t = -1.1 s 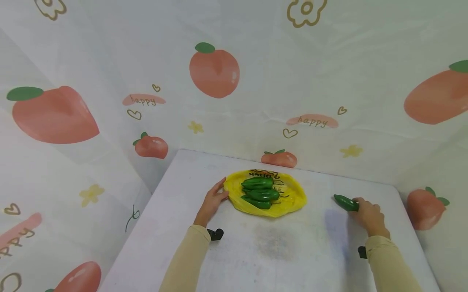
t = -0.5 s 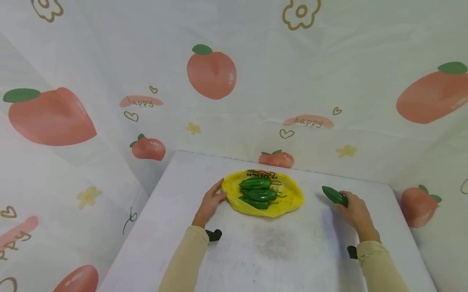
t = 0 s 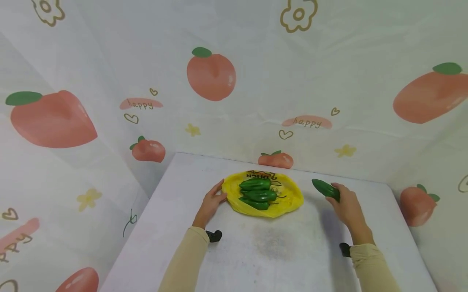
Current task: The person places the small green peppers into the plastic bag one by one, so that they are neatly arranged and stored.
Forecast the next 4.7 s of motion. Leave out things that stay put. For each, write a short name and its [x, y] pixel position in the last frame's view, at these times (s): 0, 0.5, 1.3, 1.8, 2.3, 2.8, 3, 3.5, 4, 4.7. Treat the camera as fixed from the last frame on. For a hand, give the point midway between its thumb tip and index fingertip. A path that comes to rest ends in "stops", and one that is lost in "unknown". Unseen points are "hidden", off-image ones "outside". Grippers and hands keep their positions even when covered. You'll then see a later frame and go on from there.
small green pepper: [327, 190] [317, 184] [296, 183] [282, 185] [269, 187] [259, 187] [256, 188] [253, 187] stops
right hand: [330, 192] [320, 188] [299, 186] [285, 187] [272, 190] [263, 191] [261, 191] [257, 191] [256, 189] [256, 187]

